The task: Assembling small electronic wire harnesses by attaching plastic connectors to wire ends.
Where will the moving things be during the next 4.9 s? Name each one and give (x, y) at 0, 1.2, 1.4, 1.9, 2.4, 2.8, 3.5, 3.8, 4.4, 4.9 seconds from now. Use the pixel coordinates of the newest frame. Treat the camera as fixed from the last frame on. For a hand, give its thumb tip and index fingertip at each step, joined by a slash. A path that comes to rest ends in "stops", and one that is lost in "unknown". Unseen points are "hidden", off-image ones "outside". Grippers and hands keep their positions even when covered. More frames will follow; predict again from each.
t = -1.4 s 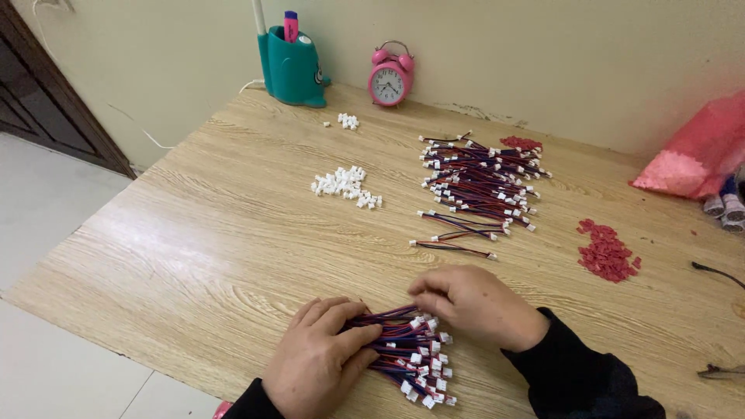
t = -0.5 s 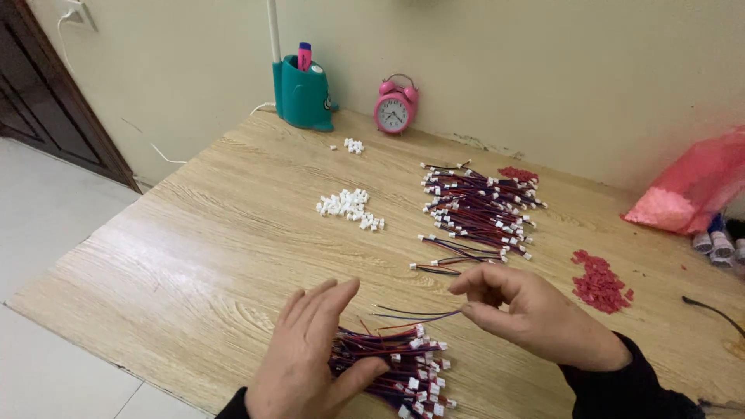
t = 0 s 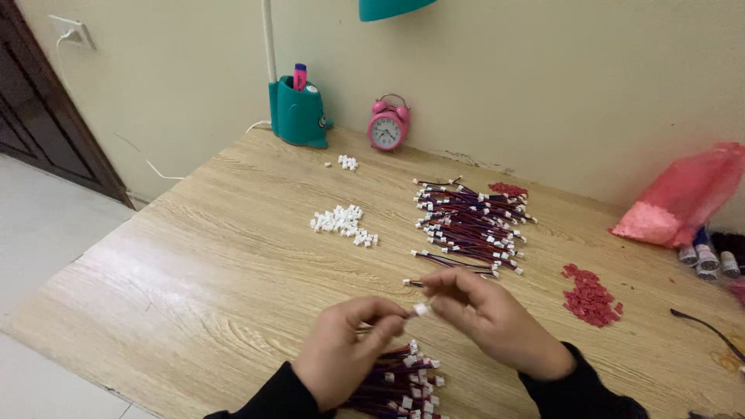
red, blue and black wire harness: (398, 317) (389, 307) (374, 315) (375, 303) (374, 301) (369, 310) (391, 293) (393, 294) (390, 292) (372, 311)
small white plastic connector: hidden hidden hidden hidden hidden hidden hidden hidden (344, 252) (354, 303)
left hand: (401, 322)/(409, 320) (348, 315)/(349, 328) (364, 316)/(363, 325) (358, 306)/(363, 303) (359, 303)/(361, 311) (357, 308)/(359, 317) (365, 244)/(355, 240) (364, 242)/(358, 237) (342, 255)/(346, 251) (347, 308)/(347, 294)
right hand: (434, 303)/(422, 286) (423, 287)/(417, 273) (375, 318)/(376, 293) (378, 302)/(388, 320) (377, 299)/(380, 314) (369, 310)/(374, 320) (391, 290)/(394, 302) (389, 289)/(398, 303) (390, 291)/(393, 304) (373, 311)/(377, 324)

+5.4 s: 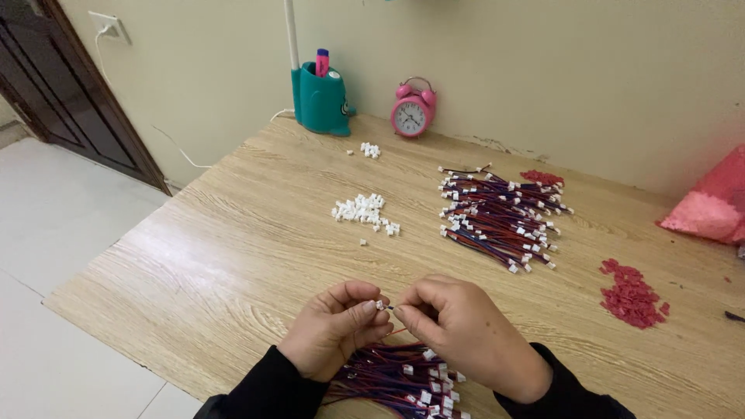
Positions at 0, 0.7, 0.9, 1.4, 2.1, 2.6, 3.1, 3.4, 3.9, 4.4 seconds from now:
left hand: (373, 309)/(373, 295) (376, 312)/(375, 295) (376, 312)/(375, 297) (380, 314)/(378, 297) (382, 309)/(383, 295) (383, 310)/(388, 303) (381, 305)/(385, 298) (383, 304)/(388, 303) stops

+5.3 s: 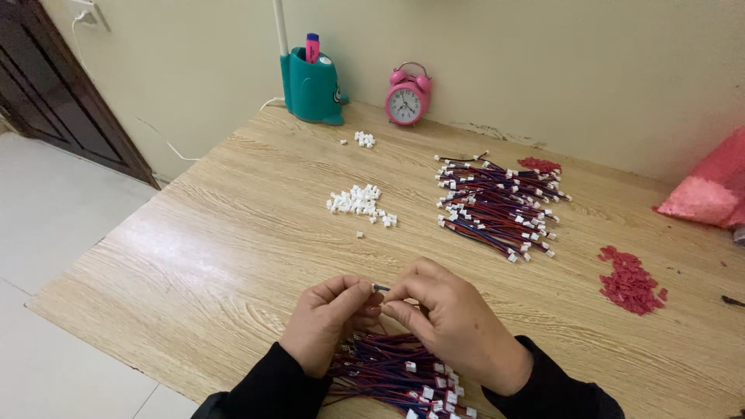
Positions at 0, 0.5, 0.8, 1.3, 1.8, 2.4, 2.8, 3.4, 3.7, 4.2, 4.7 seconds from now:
red, blue and black wire harness: (389, 291) (388, 288) (388, 285) (389, 285) (388, 285) (388, 288) (389, 289) (390, 291) (392, 292) (401, 281) (407, 278)
left hand: (368, 285)/(372, 291) (367, 285)/(375, 290) (368, 285)/(373, 292) (369, 287)/(375, 292) (368, 288)/(374, 292) (371, 292)/(376, 298) (370, 292)/(375, 299) (370, 294)/(374, 300) (370, 293)/(374, 300) (374, 295)/(376, 300) (378, 298)/(382, 302)
right hand: (386, 306)/(391, 308) (387, 302)/(393, 301) (390, 296)/(396, 296) (389, 293)/(399, 293) (388, 291)/(398, 293) (390, 290)/(396, 293) (392, 289)/(397, 294) stops

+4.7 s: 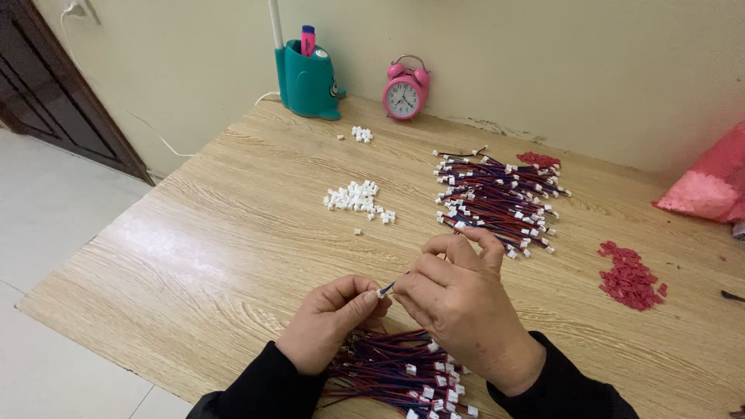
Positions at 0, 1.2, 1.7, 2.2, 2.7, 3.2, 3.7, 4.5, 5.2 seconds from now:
red, blue and black wire harness: (405, 276) (398, 277) (397, 277) (398, 276) (453, 242) (505, 261) stops
small white plastic connector: (380, 293) (380, 293) (380, 295) (380, 301) (426, 243) (466, 235) stops
red, blue and black wire harness: hidden hidden hidden hidden hidden (406, 330) (434, 303) (392, 290) (395, 279)
left hand: (376, 296)/(380, 300) (377, 296)/(380, 305) (376, 297)/(377, 306) (377, 302)/(379, 310) (389, 286)/(385, 265) (389, 356)/(388, 330) (433, 306)/(419, 309) (391, 287)/(385, 302) (382, 282)/(384, 281)
right hand: (390, 288)/(400, 292) (385, 290)/(395, 294) (382, 297)/(393, 297) (385, 295)/(394, 302) (448, 254)/(445, 252) (424, 329)/(425, 324) (439, 306)/(438, 313) (394, 292)/(409, 300) (398, 281)/(405, 293)

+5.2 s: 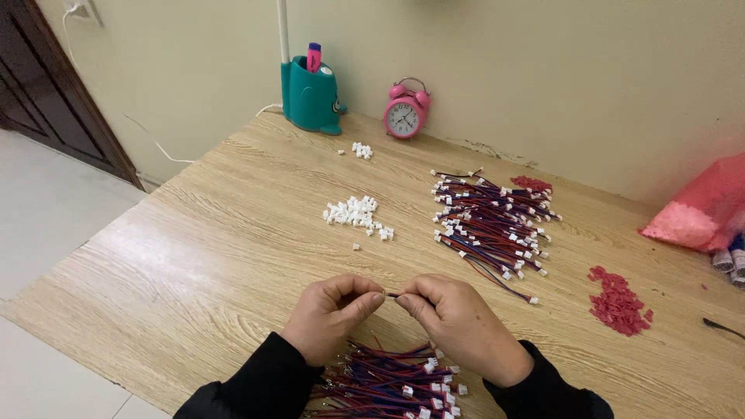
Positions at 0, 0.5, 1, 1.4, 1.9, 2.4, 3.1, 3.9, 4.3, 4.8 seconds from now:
small white plastic connector: (356, 247) (356, 247) (356, 247) (357, 250) (367, 278) (366, 280) (378, 295) (378, 299) (378, 300) (380, 306)
left hand: (380, 298)/(382, 297) (375, 297)/(373, 302) (349, 256)/(348, 252) (359, 250)/(349, 249) (366, 285)/(366, 276) (363, 284)/(366, 274) (370, 298)/(371, 290) (368, 300)/(373, 291) (368, 300)/(375, 290) (377, 311)/(381, 300)
right hand: (397, 298)/(404, 310) (395, 293)/(390, 283) (397, 292)/(400, 300) (401, 289)/(399, 296) (399, 296)/(401, 306) (397, 300)/(399, 310) (396, 303)/(396, 312) (396, 305)/(398, 315) stops

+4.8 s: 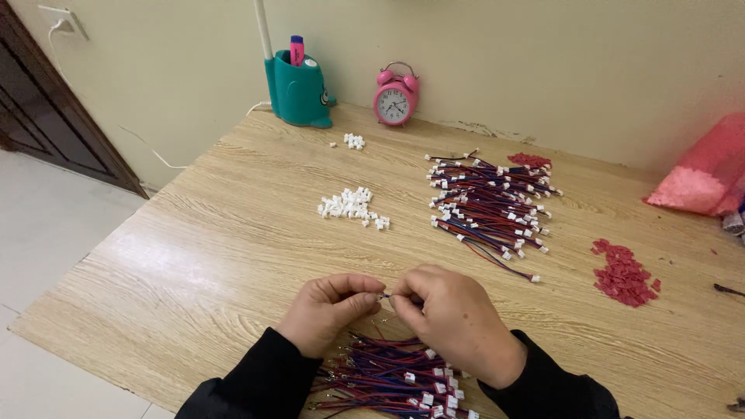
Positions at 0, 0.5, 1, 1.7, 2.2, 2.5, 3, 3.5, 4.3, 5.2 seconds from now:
red, blue and black wire harness: (389, 297) (390, 295) (388, 294) (385, 285) (382, 281) (383, 281) (385, 280) (387, 282) (393, 270) (473, 252)
small white plastic connector: (378, 296) (380, 293) (381, 293) (370, 282) (368, 281) (368, 284) (371, 284) (374, 287) (375, 281) (437, 241)
left hand: (376, 301)/(380, 289) (374, 296)/(375, 285) (377, 296)/(378, 290) (364, 284)/(365, 277) (363, 283)/(365, 275) (363, 287)/(367, 280) (366, 287)/(369, 280) (367, 288)/(371, 283) (370, 285)/(372, 279) (388, 373)/(384, 344)
right hand: (396, 298)/(400, 306) (395, 299)/(401, 308) (392, 296)/(399, 305) (382, 300)/(385, 297) (376, 305)/(378, 297) (384, 289)/(388, 289) (386, 285)/(391, 288) (388, 283)/(390, 292) (380, 286)/(383, 287) (426, 329)/(421, 327)

